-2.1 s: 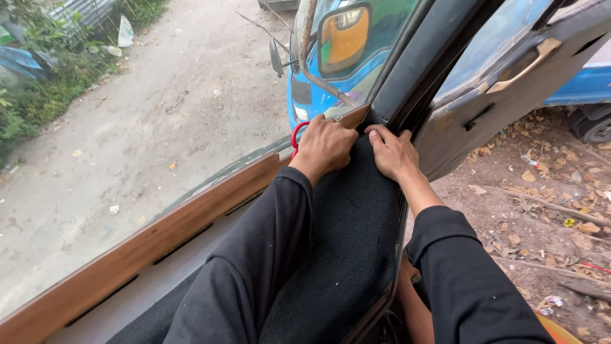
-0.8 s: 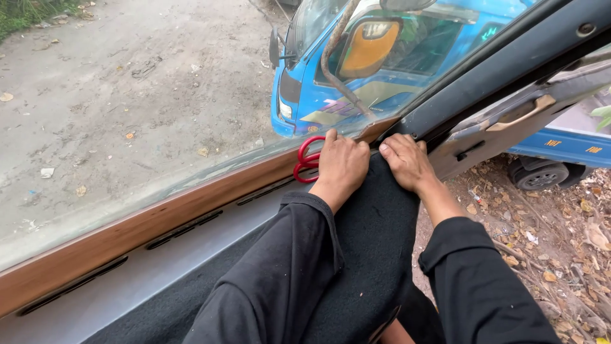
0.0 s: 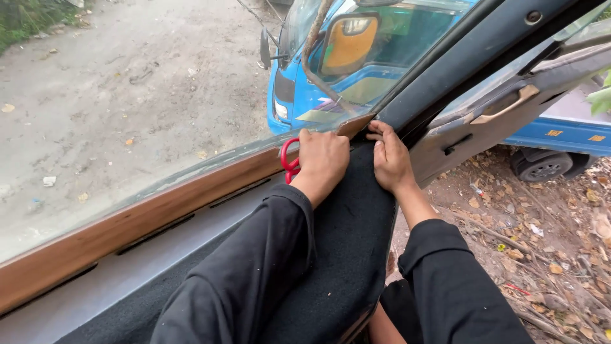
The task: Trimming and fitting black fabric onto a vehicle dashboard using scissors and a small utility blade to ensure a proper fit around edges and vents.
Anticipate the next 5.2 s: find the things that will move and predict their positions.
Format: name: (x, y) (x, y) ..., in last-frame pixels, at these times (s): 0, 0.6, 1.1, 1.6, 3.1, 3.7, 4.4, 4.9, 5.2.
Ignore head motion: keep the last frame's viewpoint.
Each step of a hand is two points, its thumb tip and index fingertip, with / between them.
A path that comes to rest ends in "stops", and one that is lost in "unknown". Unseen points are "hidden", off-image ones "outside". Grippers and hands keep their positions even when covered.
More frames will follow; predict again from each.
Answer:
red-handled scissors: (302, 158) (312, 144) (305, 146) (312, 150) (314, 144) (315, 144) (309, 150) (313, 141) (312, 144)
left hand: (336, 148)/(336, 154) (350, 143)/(348, 148) (343, 155)/(342, 153) (346, 140)/(345, 146) (356, 138)/(351, 143) (354, 147)/(354, 142) (352, 140)/(345, 147) (353, 152)/(351, 147) (352, 141)/(349, 145)
right hand: (382, 142)/(373, 123) (377, 142)/(374, 131) (374, 146)/(366, 138) (376, 148)/(368, 140) (376, 147)/(371, 132) (374, 146)/(366, 139) stops

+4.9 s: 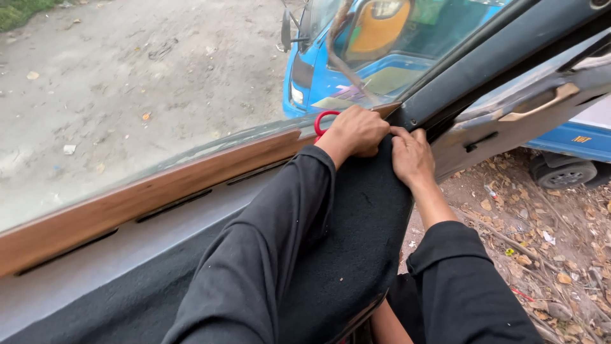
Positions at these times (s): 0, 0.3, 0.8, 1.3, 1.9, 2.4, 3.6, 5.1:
red-handled scissors: (332, 128) (331, 131) (336, 132) (331, 133) (297, 161) (213, 275) (215, 272) (225, 267)
black fabric dashboard cover: (320, 258) (320, 258) (320, 258) (320, 258) (320, 258) (268, 286) (183, 315) (202, 308)
left hand: (372, 142)/(371, 136) (373, 130)/(369, 134) (376, 123)/(369, 133) (378, 140)/(373, 142) (346, 151)/(346, 152) (271, 260)/(273, 258) (275, 257)/(280, 252) (277, 255)/(283, 249)
right hand: (398, 139)/(390, 131) (396, 139)/(388, 129) (396, 138)/(390, 128) (402, 137)/(394, 122) (396, 135)/(389, 130) (374, 150)/(370, 147) (337, 149)/(347, 156) (357, 184)/(351, 165)

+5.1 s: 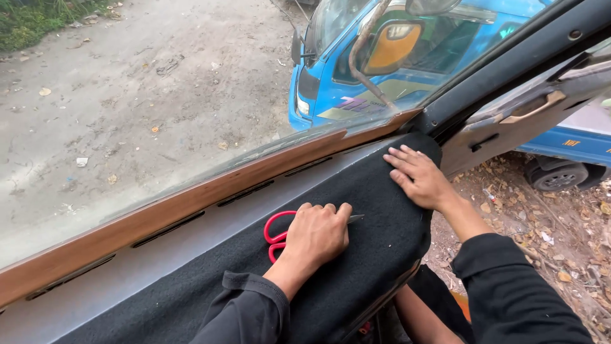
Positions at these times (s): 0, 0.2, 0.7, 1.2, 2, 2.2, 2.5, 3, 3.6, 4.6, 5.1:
red-handled scissors: (296, 233) (294, 232) (295, 232) (293, 233) (294, 231) (295, 230) (292, 233) (297, 229) (307, 196) (289, 220) (301, 208)
black fabric dashboard cover: (286, 263) (286, 263) (276, 266) (270, 266) (257, 266) (259, 268) (330, 229) stops
loose bundle of black fabric: (439, 296) (439, 296) (439, 296) (439, 296) (439, 296) (439, 296) (439, 296) (439, 296) (439, 296) outside outside
left hand: (338, 222)/(340, 220) (339, 221)/(340, 217) (338, 220)/(340, 218) (339, 219)/(339, 219) (339, 218)/(340, 216) (341, 218)/(342, 214) (340, 220)/(341, 217) (338, 219)/(337, 217) (298, 199)/(307, 189) (318, 205)/(321, 201) unknown
right hand: (391, 173)/(384, 157) (421, 143)/(420, 133) (400, 147)/(412, 143) (394, 154)/(394, 151) (374, 141)/(383, 149) (384, 142)/(385, 135) (439, 163)/(446, 152) (428, 210)/(432, 187) outside outside (435, 278)/(452, 268)

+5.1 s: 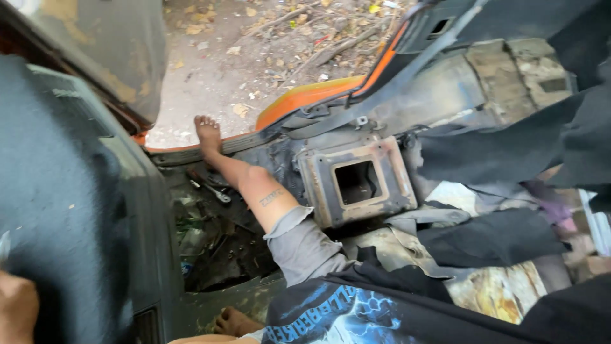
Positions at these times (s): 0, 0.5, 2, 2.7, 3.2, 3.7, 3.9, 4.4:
loose bundle of black fabric: (530, 148) (505, 164) hidden hidden hidden hidden hidden hidden
right hand: (219, 132)/(213, 114) (301, 133)/(305, 119) (197, 114)/(185, 107) (305, 104)/(294, 101) unknown

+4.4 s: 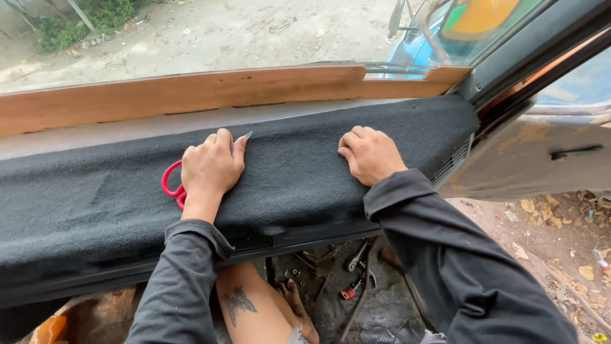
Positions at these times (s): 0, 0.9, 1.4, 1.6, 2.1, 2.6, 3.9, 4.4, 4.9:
red-handled scissors: (199, 171) (197, 171) (196, 171) (235, 191) (281, 238) (290, 242) (323, 280) (311, 275) (306, 278)
left hand: (244, 140)/(225, 148) (245, 142)/(226, 149) (249, 146)/(231, 147) (290, 183)/(269, 172) (316, 223)/(317, 222) (315, 229)/(321, 239) (321, 244)/(321, 257) (314, 236)/(318, 243) (308, 237)/(312, 240)
right hand: (340, 148)/(347, 148) (362, 181)/(364, 178) (480, 209)/(477, 220) (383, 225)/(393, 206) (351, 219)/(352, 217) (351, 222)/(353, 221) (327, 218)/(307, 191) (323, 217)/(311, 192) (327, 218)/(315, 193)

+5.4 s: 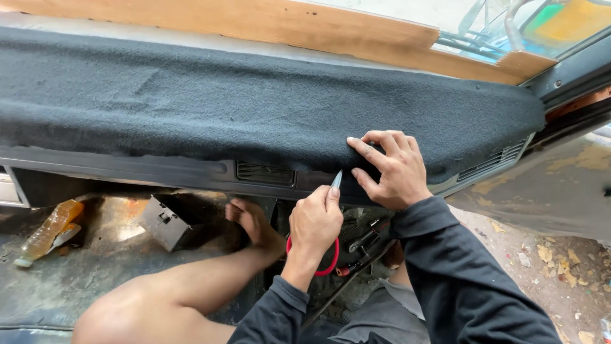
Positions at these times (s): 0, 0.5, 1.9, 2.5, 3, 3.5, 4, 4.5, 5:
red-handled scissors: (320, 229) (312, 223) (312, 222) (314, 218) (313, 223) (309, 208) (296, 219) (319, 235) (310, 222)
black fabric dashboard cover: (258, 110) (258, 110) (258, 110) (258, 110) (258, 110) (258, 110) (273, 112) (276, 111) (278, 111)
left hand: (334, 190)/(338, 195) (331, 186)/(335, 192) (330, 183)/(332, 192) (335, 181)/(333, 192) (334, 188)/(335, 192) (340, 177)/(334, 191) (334, 195)/(322, 197) (323, 213)/(332, 211) (328, 184)/(324, 202)
right hand: (354, 171)/(350, 141) (356, 170)/(348, 143) (353, 165)/(350, 146) (355, 165)/(348, 145) (372, 170)/(358, 145) (368, 172)/(356, 147) (360, 171)/(356, 157) (367, 146)/(373, 143) (366, 148)/(373, 145)

